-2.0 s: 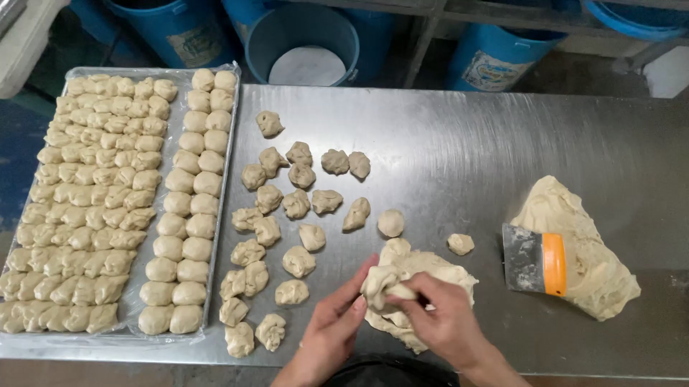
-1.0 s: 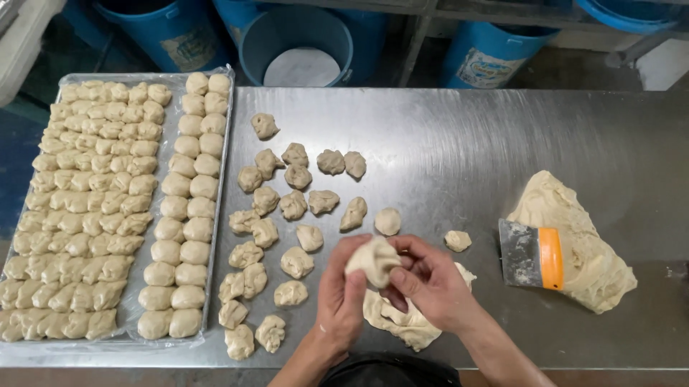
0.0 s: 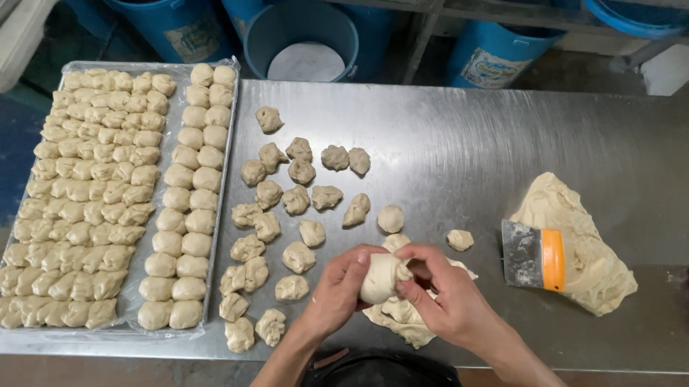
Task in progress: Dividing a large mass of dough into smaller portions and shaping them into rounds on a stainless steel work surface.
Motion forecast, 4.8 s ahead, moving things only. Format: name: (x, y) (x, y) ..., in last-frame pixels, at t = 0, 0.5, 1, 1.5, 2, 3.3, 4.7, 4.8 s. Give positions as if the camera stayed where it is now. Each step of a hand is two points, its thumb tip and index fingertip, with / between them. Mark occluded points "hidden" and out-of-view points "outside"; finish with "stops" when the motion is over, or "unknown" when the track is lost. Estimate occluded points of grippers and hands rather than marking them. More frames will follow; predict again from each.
round dough ball: (383, 277) (367, 268) (419, 199) stops
small dough scrap: (460, 240) (460, 240) (456, 237) (425, 280) (412, 307) hidden hidden hidden
pale dough portion: (311, 232) (311, 232) (311, 232) (311, 232) (311, 232) (386, 276) (379, 287) (380, 286)
left hand: (363, 252)/(388, 259) (388, 267)/(379, 265) (399, 253)/(395, 242) (357, 256)/(354, 245) (398, 298)/(406, 291) (379, 262)/(392, 261) (393, 290)/(388, 277) (392, 289)/(386, 276)
right hand: (403, 281)/(403, 263) (446, 267)/(439, 250) (449, 239)/(456, 228) (429, 268)/(413, 273) (416, 292)/(406, 301) (396, 293)/(397, 268) (399, 301)/(400, 283) (402, 298)/(401, 285)

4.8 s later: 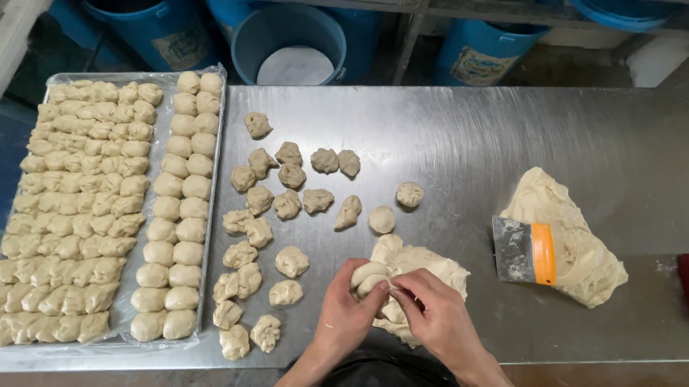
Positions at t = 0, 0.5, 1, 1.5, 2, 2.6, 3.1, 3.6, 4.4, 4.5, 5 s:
pale dough portion: (371, 281) (356, 275) (380, 276) (378, 288) (371, 295) (378, 296) (379, 279) (387, 285) (365, 319) (367, 318) (318, 269)
left hand: (385, 284)/(379, 271) (354, 271)/(360, 257) (372, 284)/(382, 261) (369, 296)/(380, 270) (370, 299)/(382, 269) (369, 298)/(378, 269) (363, 303)/(368, 256) (361, 314)/(374, 255) (339, 281)/(390, 301) (347, 274)/(396, 270) (333, 250)/(338, 249)
right hand: (394, 293)/(393, 279) (408, 294)/(406, 280) (394, 297)/(397, 275) (389, 305)/(389, 272) (397, 309)/(393, 280) (399, 320)/(399, 306) (390, 298)/(399, 275) (386, 307)/(397, 265) (386, 332)/(384, 312) (382, 330)/(370, 293) (466, 243)/(448, 238)

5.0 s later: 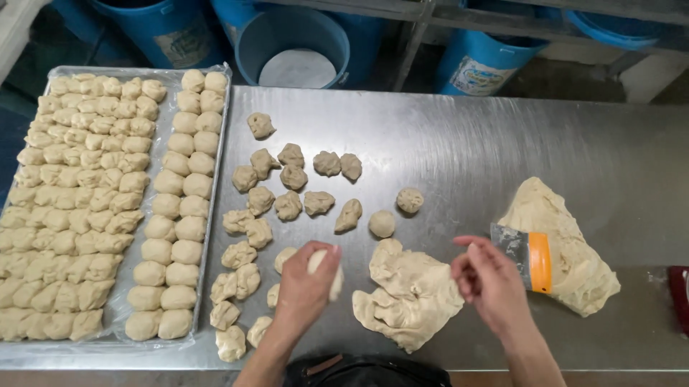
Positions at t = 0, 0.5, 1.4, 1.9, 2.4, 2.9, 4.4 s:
pale dough portion: (325, 273) (347, 258) stops
beige dough portion: (348, 216) (348, 216) (348, 216) (366, 235) (382, 253) (395, 271) (395, 278)
flattened dough mass: (410, 296) (415, 308) (416, 301) (430, 305) stops
left hand: (341, 254)/(345, 253) (391, 297)/(380, 265) (419, 291)/(417, 282) (375, 212)/(369, 189) (370, 226)/(374, 247) (381, 259)/(409, 270) (394, 286)/(400, 270)
right hand: (472, 251)/(454, 246) (390, 258)/(395, 239) (427, 277)/(427, 297) (461, 292)/(450, 285) (455, 282)/(443, 264) (410, 286)/(403, 254) (414, 292)/(415, 268)

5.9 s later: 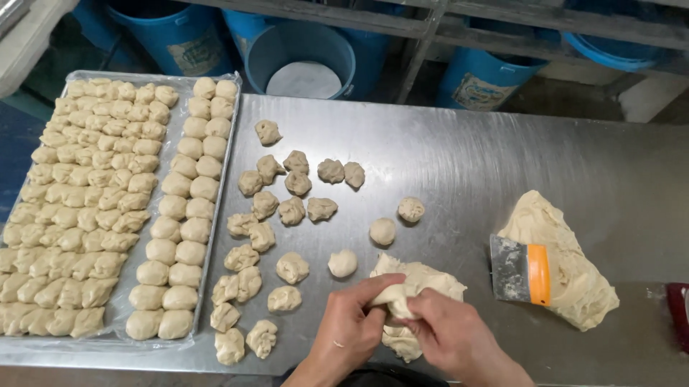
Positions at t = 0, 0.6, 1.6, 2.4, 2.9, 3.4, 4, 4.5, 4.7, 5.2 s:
beige dough portion: (396, 300) (392, 291) (388, 310) (353, 199) stops
pale dough portion: (292, 268) (292, 268) (292, 268) (292, 268) (292, 268) (292, 268) (292, 268) (308, 261) (328, 277) (387, 290)
flattened dough mass: (418, 292) (418, 292) (418, 292) (419, 317) (417, 305) (410, 323) (421, 297) (439, 279) stops
left hand: (378, 310)/(399, 278) (374, 298)/(387, 252) (389, 320)/(408, 270) (410, 308)/(377, 257) (411, 294)/(405, 283) (397, 296)/(400, 283) (399, 295)/(400, 267) (312, 263)/(307, 253) (318, 254)/(327, 263) (376, 269)/(397, 277)
right hand: (407, 320)/(411, 301) (407, 309)/(412, 288) (405, 307)/(393, 301) (388, 275)/(383, 261) (436, 350)/(431, 344) (424, 289)/(409, 272) (471, 341)/(465, 352) (495, 298)/(472, 334) (457, 291)/(424, 296) (394, 297)/(394, 277)

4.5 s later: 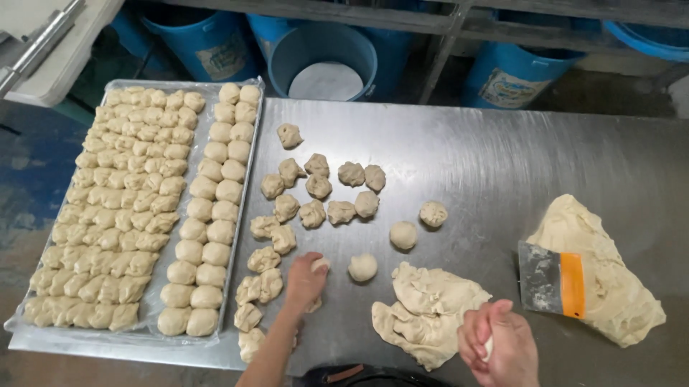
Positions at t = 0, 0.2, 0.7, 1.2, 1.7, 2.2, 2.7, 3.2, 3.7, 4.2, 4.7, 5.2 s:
pale dough portion: (319, 266) (335, 284) (393, 300) (393, 287) (374, 271) (398, 279) (413, 298) (402, 302) (411, 319) (412, 307) (401, 317) (401, 325)
left hand: (324, 266)/(319, 256) (327, 258)/(337, 267) (386, 274)/(408, 282) (406, 293)/(403, 283) (368, 269)/(378, 254) (394, 288)/(393, 263) (393, 306)/(413, 280) (378, 313)/(404, 276) (411, 330)/(403, 256) (393, 317)/(408, 283) (388, 333)/(393, 290) (368, 298)/(413, 312)
right hand: (512, 303)/(488, 341) (470, 297)/(435, 303) (404, 303)/(404, 283) (411, 305)/(410, 289) (427, 309)/(430, 288) (422, 303)/(427, 285) (426, 317)/(435, 273) (428, 313)/(427, 296) (412, 346)/(417, 324) (415, 333)/(421, 295) (420, 331)/(415, 317) (421, 337)/(414, 311)

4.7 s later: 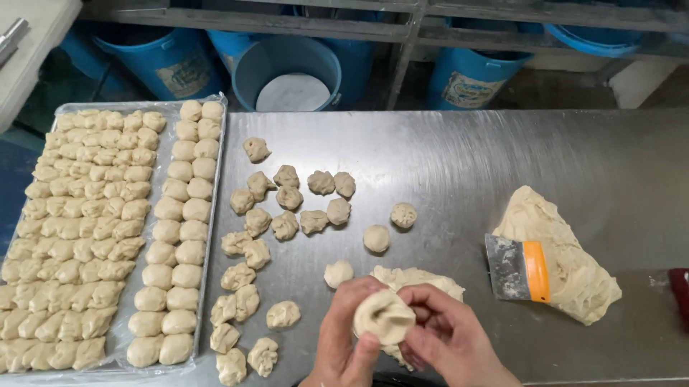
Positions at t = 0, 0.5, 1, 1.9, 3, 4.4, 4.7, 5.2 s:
pale dough portion: (384, 317) (383, 324) (382, 296) (361, 288) (434, 230) stops
pale dough portion: (282, 315) (282, 315) (282, 315) (282, 315) (282, 315) (285, 296) (340, 311) (366, 307)
flattened dough mass: (420, 284) (420, 284) (420, 284) (420, 284) (410, 314) (387, 308) stops
left hand: (370, 333)/(376, 290) (351, 300)/(396, 312) (364, 277)/(385, 276) (357, 260)/(369, 271) (398, 318)/(393, 298) (290, 275)/(297, 285) (341, 268)/(353, 292) (371, 301)/(380, 291)
right hand: (404, 330)/(398, 317) (405, 336)/(398, 311) (396, 302)/(398, 288) (409, 282)/(407, 254) (426, 291)/(432, 281) (396, 302)/(388, 297) (437, 291)/(416, 312) (387, 318)/(374, 276)

